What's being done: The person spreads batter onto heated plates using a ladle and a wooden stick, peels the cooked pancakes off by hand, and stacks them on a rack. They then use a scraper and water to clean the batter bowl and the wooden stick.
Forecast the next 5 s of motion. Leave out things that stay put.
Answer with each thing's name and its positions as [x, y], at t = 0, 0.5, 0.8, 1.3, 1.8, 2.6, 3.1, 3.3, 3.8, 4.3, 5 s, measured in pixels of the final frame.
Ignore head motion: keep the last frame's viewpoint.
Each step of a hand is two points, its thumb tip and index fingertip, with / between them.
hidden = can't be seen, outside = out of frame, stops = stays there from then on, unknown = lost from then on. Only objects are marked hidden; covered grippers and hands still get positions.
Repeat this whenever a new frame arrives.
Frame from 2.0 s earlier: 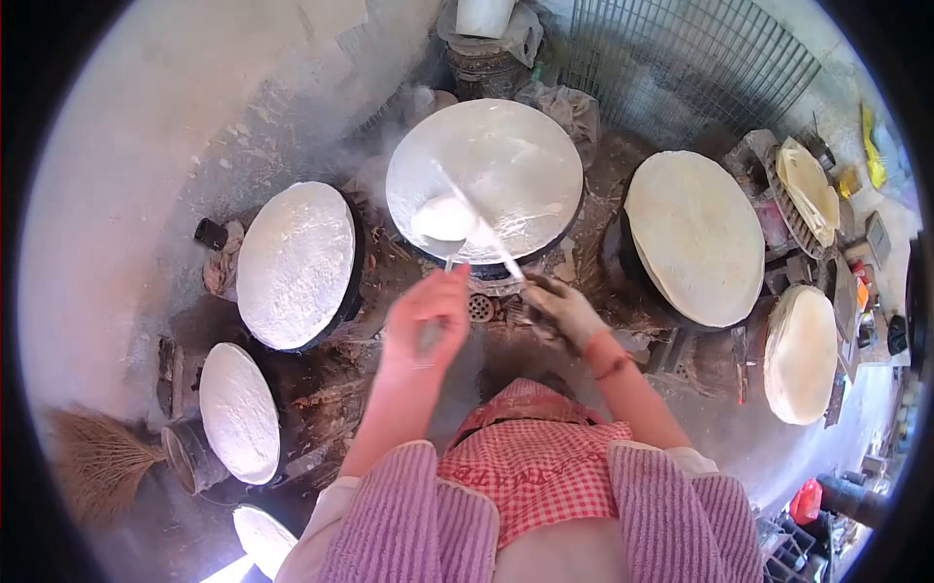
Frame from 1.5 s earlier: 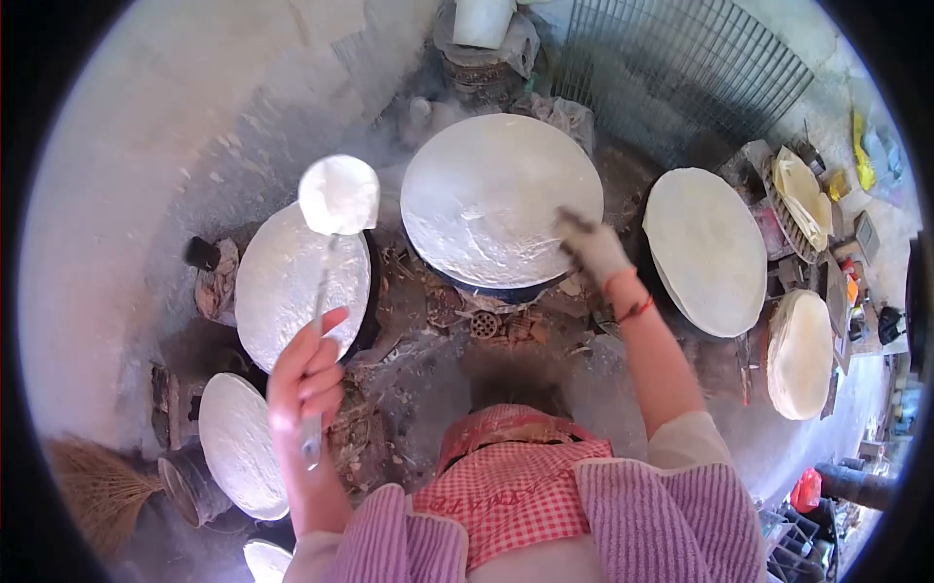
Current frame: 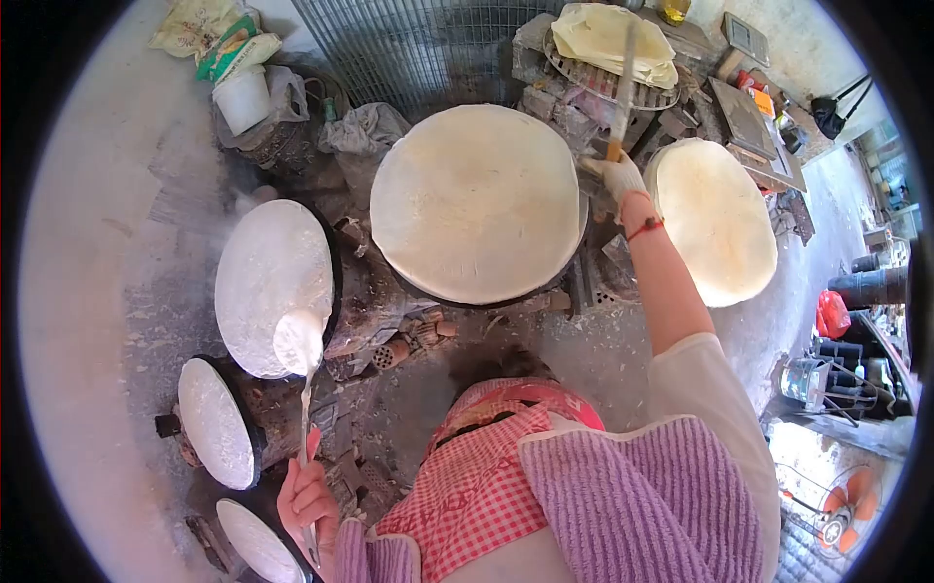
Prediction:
metal ladle: [306, 401] [207, 397] [249, 412] [297, 379] [482, 263] [507, 205] [373, 222] [348, 282] [289, 340] [277, 374] [307, 442]
flat wooden stick: [623, 99] [574, 79] [573, 55] [776, 25] [644, 248] [588, 209] [535, 166] [527, 185] [463, 182] [492, 183] [452, 176]
thin round pancake: [476, 203] [476, 200] [460, 185] [674, 106] [720, 221] [710, 220] stops
left hand: [290, 462]/[317, 434] [208, 471]/[215, 424] [237, 442]/[262, 422] [277, 427]/[305, 404] [438, 324]/[488, 295] [506, 252]/[501, 236] [395, 268]/[391, 248] [369, 335]/[364, 313] [313, 377]/[315, 361] [340, 399]/[332, 383] [376, 454]/[364, 437]
right hand: [586, 156]/[594, 148] [552, 154]/[569, 131] [541, 150]/[555, 126] [756, 55]/[757, 31] [711, 283]/[706, 270] [612, 299]/[613, 275] [558, 225]/[558, 211] [535, 245]/[543, 227] [497, 229]/[500, 211] [550, 230]/[540, 221] [514, 207]/[495, 192]

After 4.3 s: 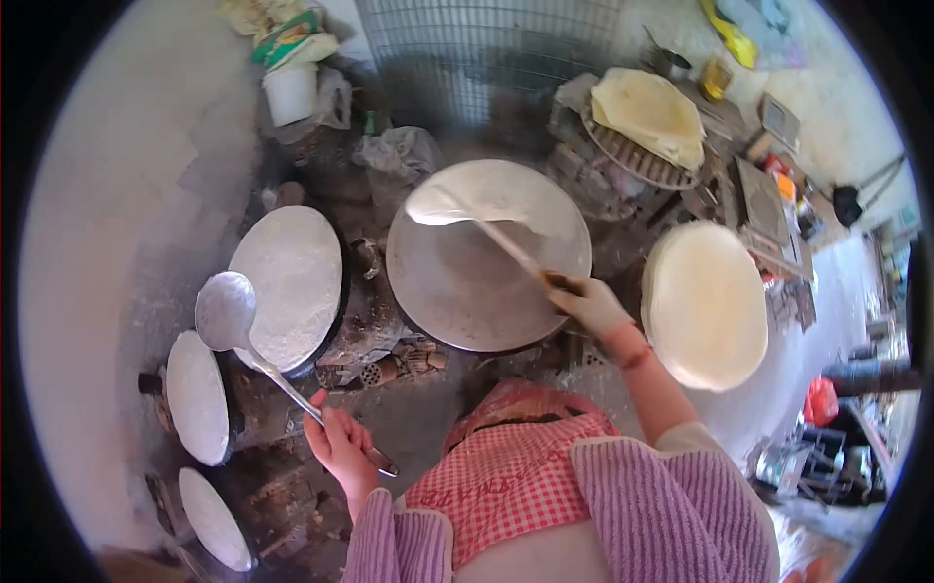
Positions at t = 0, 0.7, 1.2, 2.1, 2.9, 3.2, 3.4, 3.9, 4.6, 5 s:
metal ladle: [274, 375] [290, 441] [280, 404] [401, 355] [294, 444] [295, 503] [289, 503] [351, 505] [376, 520] [343, 506]
flat wooden stick: [504, 242] [468, 229] [459, 252] [495, 301] [411, 335] [523, 332] [561, 279] [567, 267] [602, 222] [583, 250]
left hand: [326, 410]/[322, 394] [349, 465]/[341, 448] [329, 429]/[324, 413] [418, 419]/[397, 394] [314, 470]/[325, 454] [310, 520]/[318, 507] [306, 519]/[314, 503] [375, 520]/[379, 499] [406, 533]/[407, 509] [375, 519]/[377, 503]
right hand: [548, 296]/[541, 285] [518, 268]/[505, 250] [534, 264]/[514, 249] [560, 322]/[547, 308] [429, 374]/[422, 379] [550, 388]/[549, 393] [572, 327]/[585, 327] [601, 319]/[606, 319] [617, 293]/[610, 284] [597, 312]/[595, 296]

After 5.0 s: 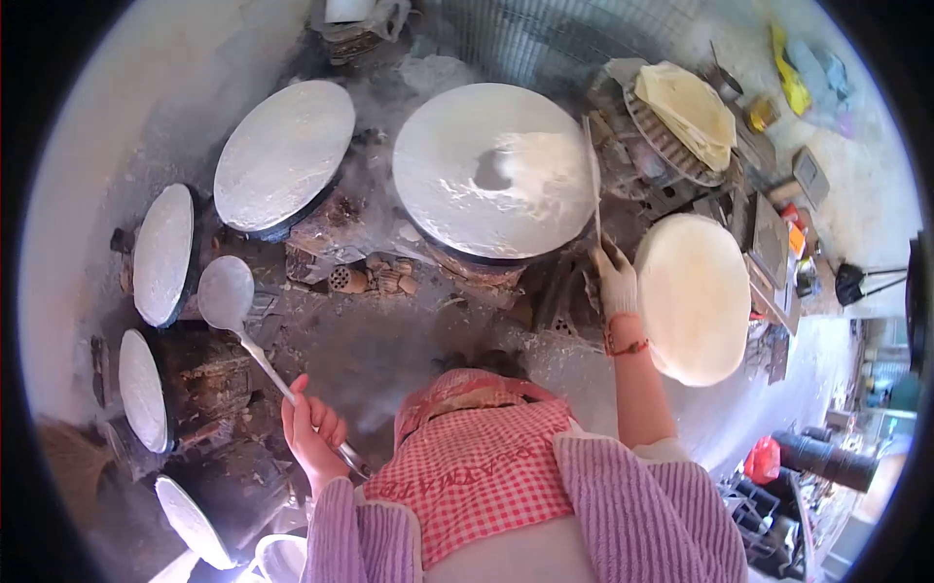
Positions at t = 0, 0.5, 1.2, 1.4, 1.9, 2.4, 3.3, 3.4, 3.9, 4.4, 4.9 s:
metal ladle: [267, 367] [338, 285] [505, 269] [470, 273] [253, 396] [257, 539] [205, 569] [181, 551] [133, 421] [142, 446] [132, 478]
flat wooden stick: [594, 182] [559, 180] [498, 211] [606, 234] [594, 198] [444, 293] [133, 404] [135, 410] [142, 368] [146, 400] [91, 416]
left hand: [296, 392]/[305, 375] [353, 333]/[364, 321] [508, 259]/[516, 262] [449, 301]/[490, 276] [270, 453]/[285, 414] [268, 550]/[268, 540] [217, 582]/[209, 565] [188, 562]/[185, 544] [134, 421]/[140, 415] [144, 445]/[149, 438] [135, 487]/[134, 473]
right hand: [592, 244]/[592, 232] [577, 233]/[580, 223] [538, 276]/[524, 270] [615, 259]/[606, 251] [583, 267]/[584, 253] [460, 332]/[462, 314] [154, 399]/[151, 393] [155, 405]/[150, 400] [161, 373]/[162, 361] [162, 392]/[159, 384] [115, 415]/[111, 406]

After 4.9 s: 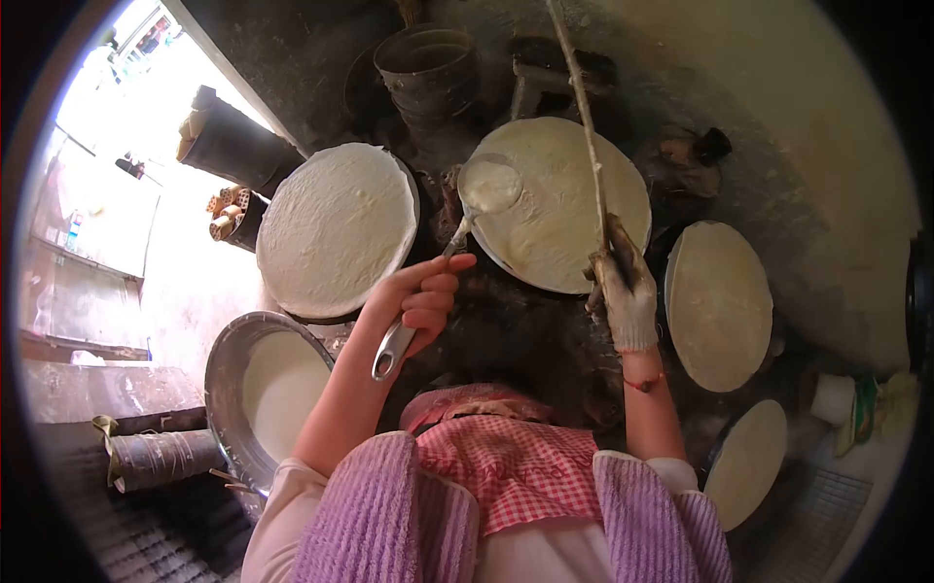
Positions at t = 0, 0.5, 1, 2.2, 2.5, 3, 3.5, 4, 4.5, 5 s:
metal ladle: [454, 245] [276, 362] [233, 456] [243, 467] [237, 443] [235, 406] [514, 533] outside outside [350, 575]
flat wooden stick: [588, 131] [530, 223] [493, 267] [224, 109] outside [817, 141] hidden outside outside [567, 499]
thin round pancake: [336, 230] [336, 230] [336, 230] [315, 165] [356, 97] [644, 145] outside outside outside hidden
left hand: [434, 256]/[466, 255] [265, 388]/[289, 370] [235, 474]/[242, 455] [251, 490]/[253, 467] [246, 471]/[249, 446] [240, 436]/[255, 420] [464, 534]/[496, 545] outside outside [338, 574]/[359, 579]
right hand: [601, 260]/[607, 230] [548, 297]/[561, 277] [494, 344]/[508, 326] [270, 148]/[268, 130] [345, 33]/[353, 27] [771, 150]/[766, 144] unknown

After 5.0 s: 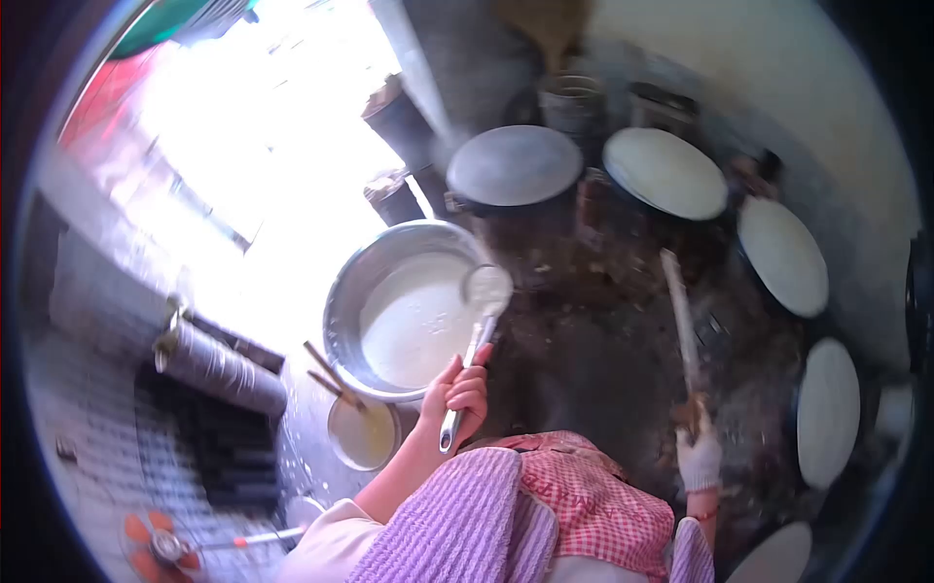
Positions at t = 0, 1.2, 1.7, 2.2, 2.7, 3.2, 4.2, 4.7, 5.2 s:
metal ladle: [473, 347] [410, 301] [305, 186] [368, 262] [488, 118] [509, 142] [386, 282] [420, 272] [412, 289]
flat wooden stick: [683, 328] [449, 284] [361, 163] [457, 250] [563, 117] [570, 162] [538, 145] [510, 139] [497, 142]
left hand: [454, 353]/[484, 345] [414, 304]/[421, 307] [310, 202]/[322, 190] [362, 277]/[376, 257] [488, 117]/[500, 115] [515, 144]/[517, 147] [399, 292]/[406, 290] [430, 276]/[437, 276] [425, 291]/[430, 290]
right hand: [683, 431]/[701, 401] [484, 285]/[477, 281] [433, 170]/[411, 175] [522, 229]/[515, 246] [582, 159]/[582, 158] [587, 196]/[592, 189] [554, 170]/[555, 169] [532, 158]/[532, 160] [529, 153]/[526, 159]

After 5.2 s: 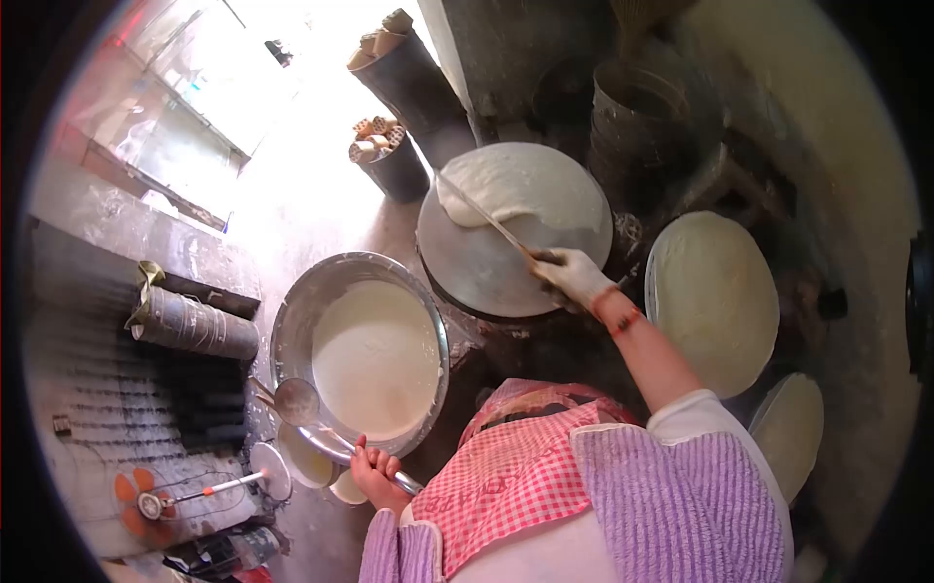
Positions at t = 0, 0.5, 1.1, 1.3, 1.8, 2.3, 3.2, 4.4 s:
metal ladle: [336, 437] [332, 420] [339, 418] [338, 405] [359, 316] [344, 257] [459, 329] [325, 408]
flat wooden stick: [492, 222] [557, 239] [515, 183] [499, 217] [590, 199] [518, 184] [555, 318] [578, 271]
left hand: [350, 445]/[358, 435] [346, 434]/[354, 422] [354, 429]/[362, 419] [350, 413]/[359, 405] [369, 334]/[371, 326] [358, 288]/[344, 268] [445, 395]/[442, 363] [334, 429]/[346, 416]
right hand: [536, 266]/[532, 260] [583, 269]/[582, 258] [579, 215]/[567, 201] [583, 241]/[571, 228] [631, 249]/[620, 234] [583, 217]/[574, 205] [595, 395]/[603, 365] [590, 322]/[589, 331]

